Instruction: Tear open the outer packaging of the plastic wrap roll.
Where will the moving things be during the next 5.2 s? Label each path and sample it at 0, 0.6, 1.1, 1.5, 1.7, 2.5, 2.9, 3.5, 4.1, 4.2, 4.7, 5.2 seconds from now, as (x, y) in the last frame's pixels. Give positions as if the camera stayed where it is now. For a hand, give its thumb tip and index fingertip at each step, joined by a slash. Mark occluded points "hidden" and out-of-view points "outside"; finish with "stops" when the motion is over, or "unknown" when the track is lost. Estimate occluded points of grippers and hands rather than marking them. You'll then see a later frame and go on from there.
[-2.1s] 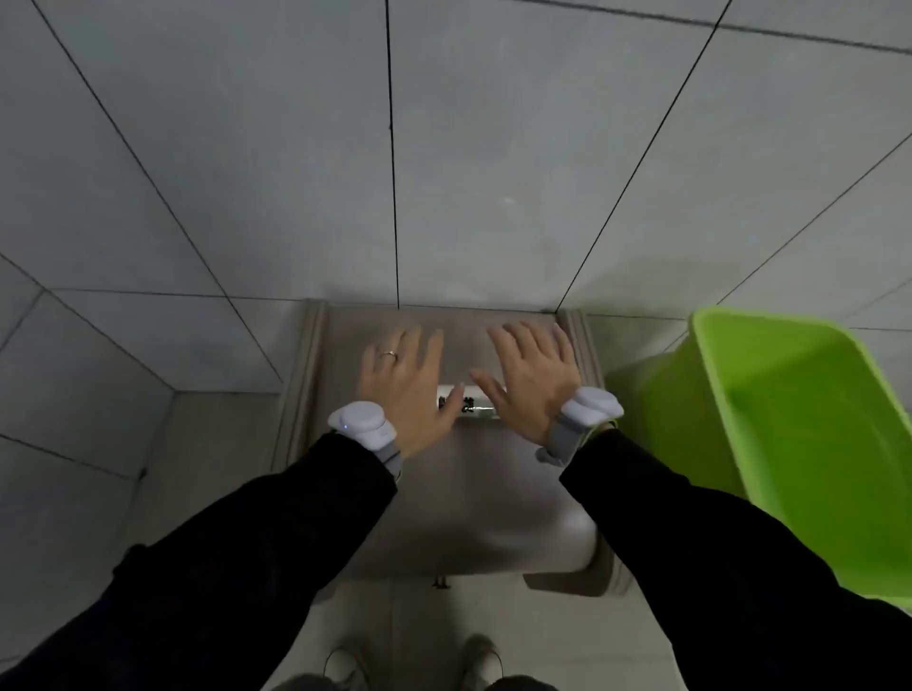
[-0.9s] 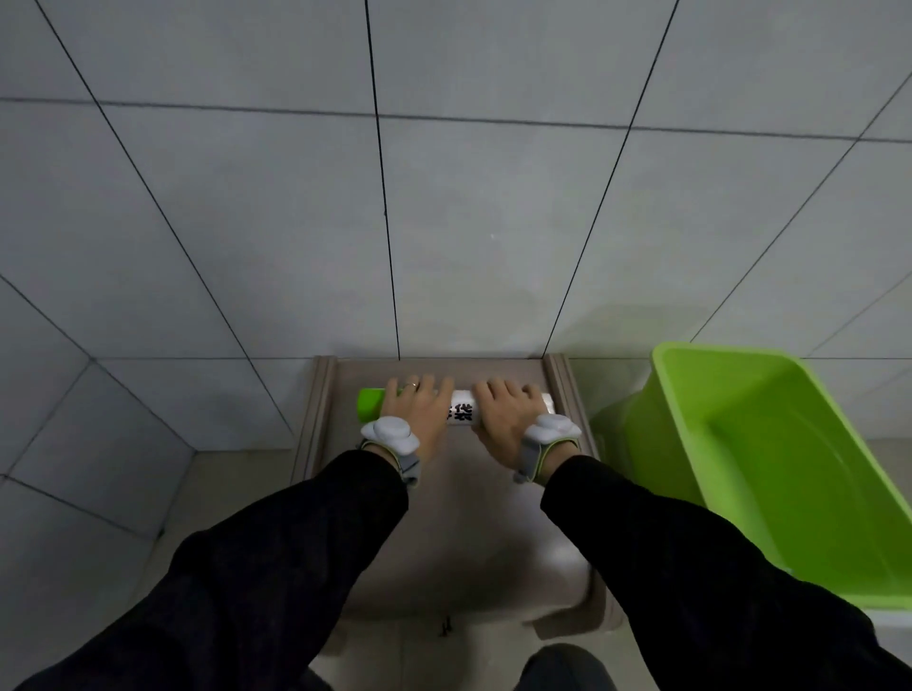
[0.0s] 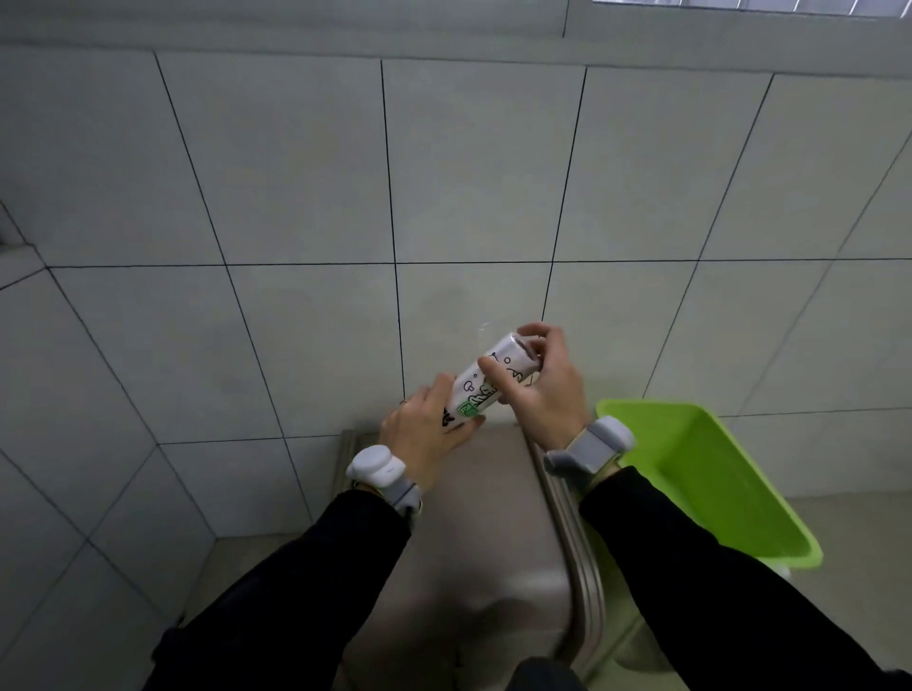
white and green packaged plastic wrap roll: (456, 399) (479, 415) (468, 437) (471, 451) (465, 457) (459, 460) (458, 458) (452, 455) (445, 453) (444, 452) (440, 450) (443, 432)
left hand: (483, 413)/(449, 386) (493, 408)/(467, 372) (488, 402)/(480, 357) (512, 414)/(490, 372) (512, 426)/(493, 384) (506, 441)/(489, 397) (504, 439)/(491, 391) (496, 438)/(484, 389) (490, 433)/(476, 386) (487, 432)/(474, 389) (489, 428)/(467, 389) (495, 416)/(477, 372)
right hand: (480, 361)/(517, 334) (460, 376)/(493, 349) (457, 388)/(481, 371) (487, 371)/(501, 382) (499, 396)/(514, 389) (507, 401)/(512, 396) (514, 395)/(524, 397) (497, 401)/(487, 406) (500, 376)/(505, 377) (505, 372)/(508, 374) (515, 354)/(516, 355) (494, 366)/(503, 337)

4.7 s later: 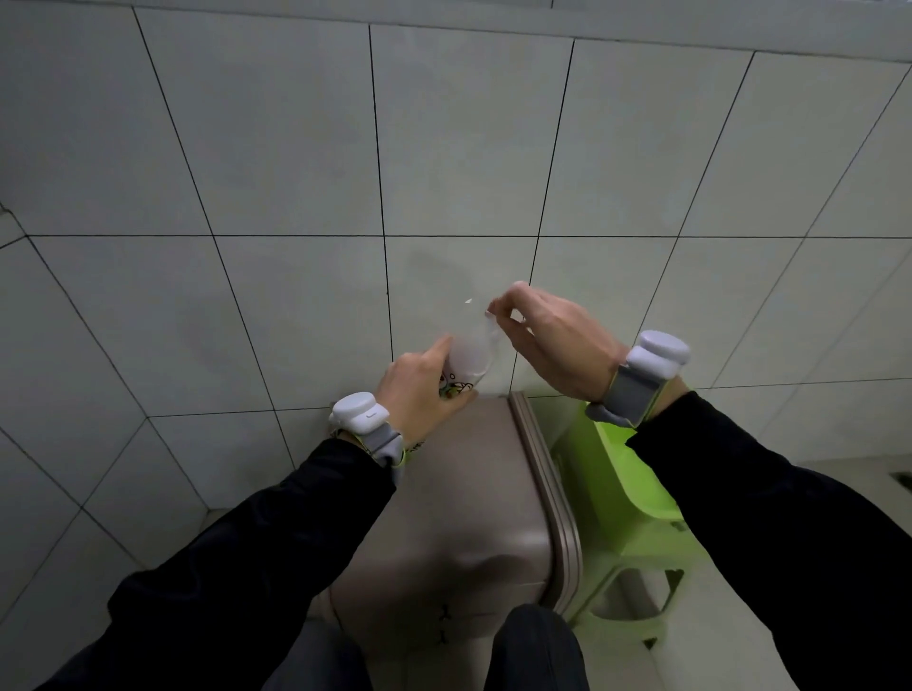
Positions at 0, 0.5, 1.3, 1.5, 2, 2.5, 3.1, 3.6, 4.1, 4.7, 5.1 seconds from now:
white and green packaged plastic wrap roll: (432, 405) (435, 389) (438, 382) (438, 375) (476, 366) (500, 336) (501, 340) (480, 359) (463, 360) (432, 352) (419, 360)
left hand: (477, 388)/(456, 352) (483, 376)/(466, 335) (481, 364)/(457, 329) (487, 351)/(454, 312) (474, 324)/(439, 300) (483, 330)/(436, 305) (490, 395)/(491, 312) (483, 402)/(500, 306) (441, 367)/(486, 293) (412, 372)/(438, 331) (406, 384)/(429, 340)
right hand: (502, 316)/(504, 317) (483, 328)/(491, 301) (510, 293)/(519, 295) (524, 287)/(525, 282) (461, 385)/(477, 350) (482, 355)/(499, 316) (484, 362)/(493, 321) (477, 391)/(480, 335) (460, 375)/(470, 341) (566, 309)/(561, 319) (544, 351)/(535, 336)

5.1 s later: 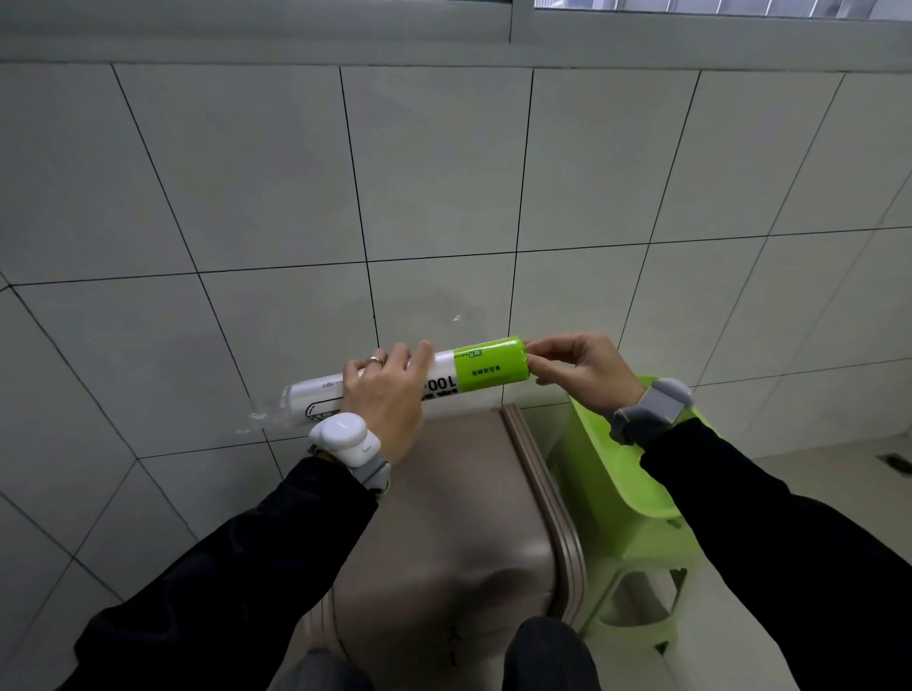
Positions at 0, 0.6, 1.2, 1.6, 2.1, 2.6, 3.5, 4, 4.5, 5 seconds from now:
white and green packaged plastic wrap roll: (408, 380) (404, 384) (381, 380) stops
left hand: (396, 405)/(416, 360) (393, 406)/(415, 368) (369, 400)/(388, 359) (364, 394)/(389, 358) (371, 388)/(399, 353) (366, 392)/(392, 352) (381, 394)/(404, 353) (376, 401)/(398, 360) (378, 406)/(400, 360) (370, 387)/(393, 358)
right hand: (527, 363)/(517, 349) (527, 355)/(530, 357) (544, 354)/(550, 358) (536, 359)/(529, 362) (542, 361)/(546, 367) (561, 354)/(549, 349) (550, 370)/(529, 337) (550, 377)/(536, 365) (561, 358)/(554, 357) (576, 344)/(542, 337)

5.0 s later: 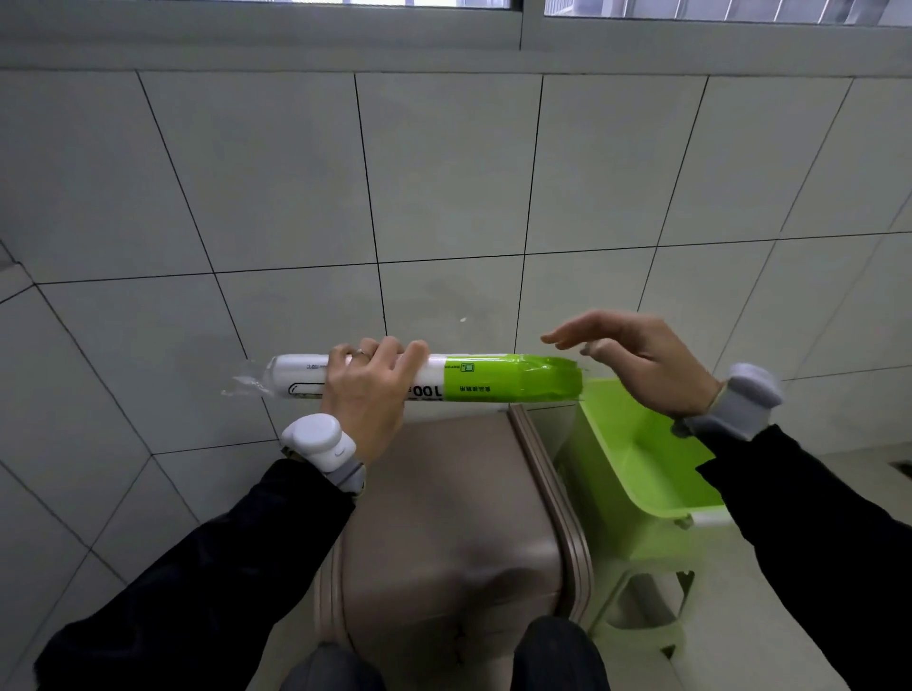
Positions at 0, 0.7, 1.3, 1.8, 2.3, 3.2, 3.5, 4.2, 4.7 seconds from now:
white and green packaged plastic wrap roll: (395, 376) (433, 397) (440, 369) (444, 330) (442, 334) (443, 333) (418, 328) (372, 336) (375, 341)
left hand: (384, 384)/(407, 355) (428, 367)/(441, 361) (450, 385)/(433, 353) (445, 320)/(431, 328) (449, 328)/(435, 309) (443, 330)/(436, 314) (405, 323)/(397, 305) (398, 320)/(381, 317) (400, 328)/(390, 320)
right hand: (586, 342)/(553, 335) (451, 394)/(432, 386) (452, 392)/(453, 341) (467, 362)/(467, 311) (468, 323)/(457, 316) (473, 330)/(460, 311) (531, 324)/(513, 339) (555, 364)/(552, 338) (565, 351)/(557, 337)

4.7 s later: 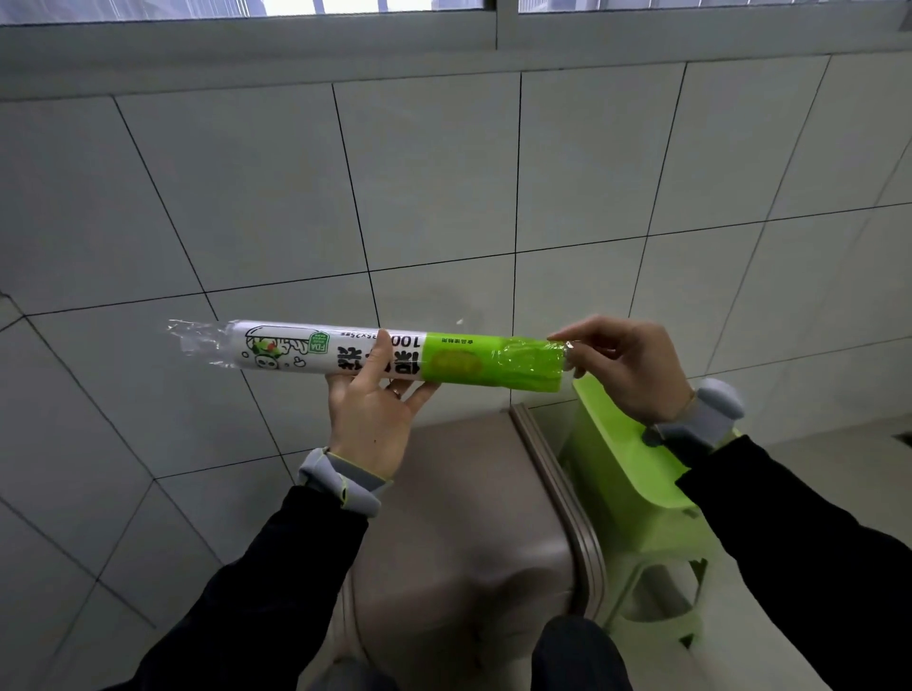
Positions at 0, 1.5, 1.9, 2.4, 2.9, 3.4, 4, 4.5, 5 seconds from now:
white and green packaged plastic wrap roll: (368, 352) (363, 350) (358, 352) (348, 360) (341, 363) (335, 363) (344, 368) (359, 360) (363, 361)
left hand: (392, 337)/(382, 329) (394, 341)/(382, 325) (357, 331)/(396, 336) (367, 337)/(377, 342) (354, 342)/(374, 342) (342, 333)/(364, 342) (364, 340)/(375, 351) (338, 340)/(404, 342) (337, 341)/(400, 356)
right hand: (560, 348)/(551, 335) (539, 390)/(538, 381) (514, 392)/(515, 373) (509, 396)/(511, 384) (505, 393)/(515, 387) (506, 401)/(511, 413) (496, 442)/(510, 421) (476, 426)/(493, 421) (482, 443)/(479, 421)

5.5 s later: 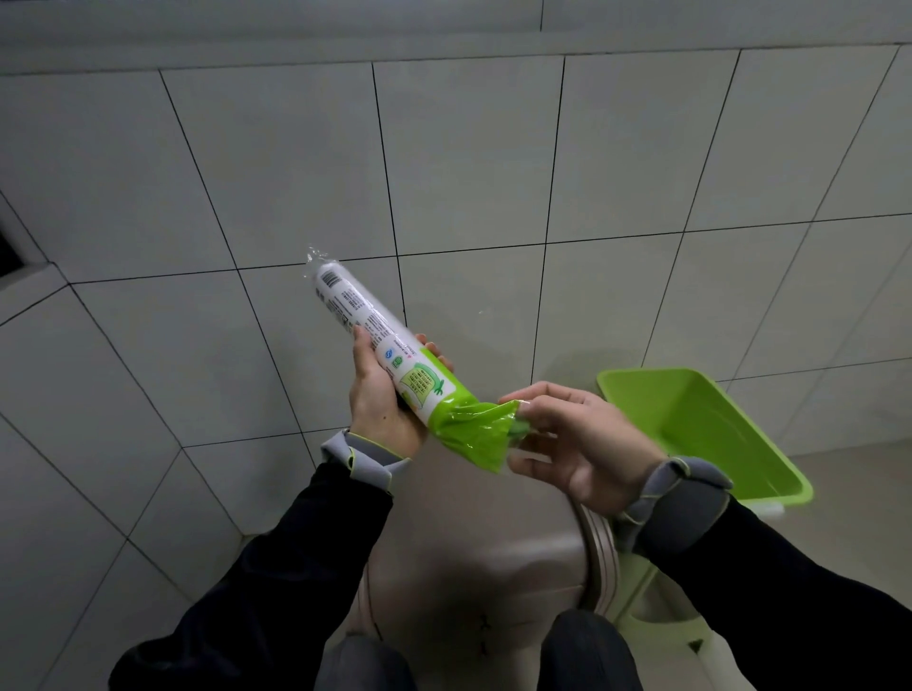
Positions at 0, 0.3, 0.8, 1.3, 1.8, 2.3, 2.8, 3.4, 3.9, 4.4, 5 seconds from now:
white and green packaged plastic wrap roll: (386, 339) (379, 341) (380, 346) (385, 358) (388, 361) (402, 364) (386, 350) (390, 359) (388, 362) (385, 363) (378, 360)
left hand: (364, 320)/(423, 339) (355, 319)/(417, 335) (355, 316)/(416, 335) (360, 325)/(419, 343) (370, 329)/(421, 350) (377, 325)/(430, 350) (365, 336)/(411, 342) (388, 327)/(422, 346) (374, 333)/(403, 343) (366, 325)/(402, 337) (363, 322)/(395, 331)
right hand: (508, 413)/(503, 411) (491, 438)/(500, 434) (511, 413)/(504, 416) (499, 414)/(504, 426) (506, 414)/(513, 426) (507, 416)/(516, 421) (507, 412)/(521, 425) (514, 411)/(518, 415) (478, 442)/(507, 406) (473, 452)/(501, 421) (485, 461)/(492, 452)

